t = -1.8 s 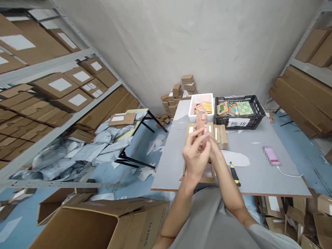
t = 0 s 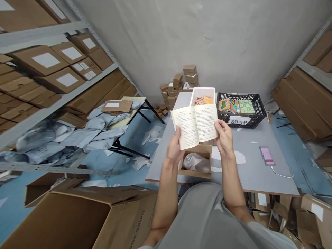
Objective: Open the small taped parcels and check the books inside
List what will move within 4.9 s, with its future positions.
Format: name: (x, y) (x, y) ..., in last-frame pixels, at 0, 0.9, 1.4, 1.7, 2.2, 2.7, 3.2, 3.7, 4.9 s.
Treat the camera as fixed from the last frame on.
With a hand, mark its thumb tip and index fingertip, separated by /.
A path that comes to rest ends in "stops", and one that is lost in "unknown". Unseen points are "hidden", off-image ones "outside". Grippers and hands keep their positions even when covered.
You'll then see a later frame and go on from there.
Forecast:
pink paperback book: (196, 125) (187, 124) (187, 124) (187, 124) (188, 123) (182, 125) (187, 125) (196, 130) (201, 102)
left hand: (178, 125)/(191, 121) (174, 130)/(184, 118) (175, 130)/(186, 119) (175, 130)/(185, 118) (179, 127)/(188, 117) (171, 126)/(194, 120) (179, 130)/(191, 121) (191, 134)/(187, 130) (175, 158)/(177, 161)
right hand: (214, 121)/(214, 121) (215, 124)/(213, 123) (218, 126)/(215, 124) (219, 125)/(215, 124) (220, 126)/(217, 125) (184, 144)/(179, 140) (183, 144)/(185, 131) (205, 132)/(202, 131) (215, 162)/(215, 163)

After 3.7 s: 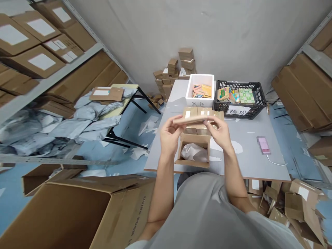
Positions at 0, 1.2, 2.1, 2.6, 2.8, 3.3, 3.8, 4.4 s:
pink paperback book: (193, 120) (198, 91) stops
open cardboard box with white wrapping: (194, 151) (194, 151) (235, 197) outside outside outside hidden hidden
left hand: (188, 124)/(184, 119) (172, 149)/(174, 152) (212, 198)/(212, 191) outside/(266, 242) outside outside (249, 209)/(243, 204) (195, 166)/(195, 165)
right hand: (203, 122)/(201, 121) (212, 152)/(212, 153) (259, 227)/(250, 210) outside outside outside (265, 198)/(259, 193) (216, 164)/(215, 161)

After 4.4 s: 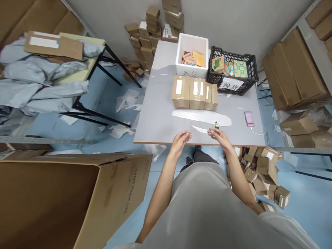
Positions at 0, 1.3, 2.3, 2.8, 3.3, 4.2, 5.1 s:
small taped cardboard parcel: (211, 96) (210, 95) (184, 132) (185, 133) (183, 126) (183, 126) (183, 129)
left hand: (189, 133)/(188, 133) (194, 112)/(193, 115) (172, 139)/(172, 124) (175, 138)/(175, 132) (171, 130)/(172, 132) (171, 137)/(172, 133) (172, 140)/(171, 132)
right hand: (210, 130)/(208, 130) (205, 102)/(216, 98) (193, 140)/(195, 124) (193, 141)/(196, 134) (193, 128)/(192, 130) (193, 133)/(195, 131) (192, 136)/(193, 131)

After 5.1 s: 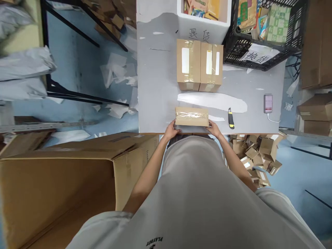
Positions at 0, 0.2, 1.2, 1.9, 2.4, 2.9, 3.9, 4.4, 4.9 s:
small taped cardboard parcel: (192, 117) (190, 116) (194, 115) (195, 120) (194, 122) (196, 121) (205, 119) (202, 120) (212, 119)
left hand: (180, 130)/(178, 119) (181, 127)/(181, 121) (183, 129)/(183, 121) (181, 125)/(181, 121) (177, 123)/(177, 122) unknown

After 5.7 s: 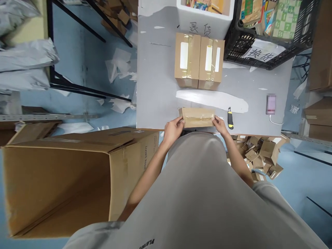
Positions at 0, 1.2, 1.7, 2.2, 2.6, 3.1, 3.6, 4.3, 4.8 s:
small taped cardboard parcel: (198, 118) (191, 117) (171, 116) (180, 116) (192, 117) stops
taped parcel with one white label: (187, 59) (187, 59) (187, 59) (187, 59) (187, 59) (187, 59) (172, 55) (172, 60) (172, 60)
taped parcel with two white labels: (211, 62) (211, 62) (211, 62) (211, 62) (211, 62) (211, 62) (198, 58) (197, 56) (197, 56)
black and yellow utility knife: (230, 119) (230, 119) (230, 119) (230, 119) (230, 119) (230, 119) (230, 119) (230, 115) (222, 118)
left hand: (184, 121)/(185, 116) (179, 115)/(179, 112) (162, 114)/(161, 113) (165, 117)/(163, 112) (177, 123)/(180, 116) (174, 86)/(173, 80) (169, 73)/(166, 69) (174, 117)/(173, 114) (182, 122)/(177, 113)
right hand: (211, 118)/(209, 117) (202, 119)/(204, 120) (171, 137)/(170, 120) (193, 119)/(193, 113) (206, 116)/(205, 114) (217, 83)/(219, 81) (201, 73)/(201, 69) (227, 118)/(231, 116) (221, 116)/(220, 116)

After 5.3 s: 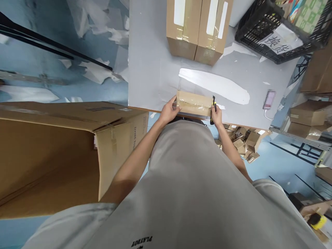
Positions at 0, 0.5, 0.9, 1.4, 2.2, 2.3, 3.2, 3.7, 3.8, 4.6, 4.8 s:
small taped cardboard parcel: (194, 104) (185, 105) (185, 104) (183, 103) (189, 105) (192, 105) (191, 102) (199, 103) stops
black and yellow utility knife: (213, 109) (180, 105) (162, 108) (156, 106) (234, 112) (233, 110) (224, 102) (225, 97) (218, 98) (189, 121) (185, 121)
left hand: (181, 109)/(179, 95) (177, 109)/(178, 95) (178, 109)/(179, 94) (178, 108)/(180, 94) (177, 107)/(176, 93) (178, 106)/(176, 93) (166, 97)/(159, 91) (186, 102)/(183, 95) (180, 97)/(181, 94) (188, 98)/(187, 93) (188, 97)/(187, 94)
right hand: (212, 103)/(210, 108) (190, 104)/(193, 104) (182, 105)/(186, 104) (182, 104)/(186, 102) (229, 110)/(230, 110) (226, 109)/(228, 111) (201, 101)/(200, 101) (212, 100)/(210, 98) (209, 100)/(210, 97) (194, 116)/(195, 109) (192, 113)/(193, 104)

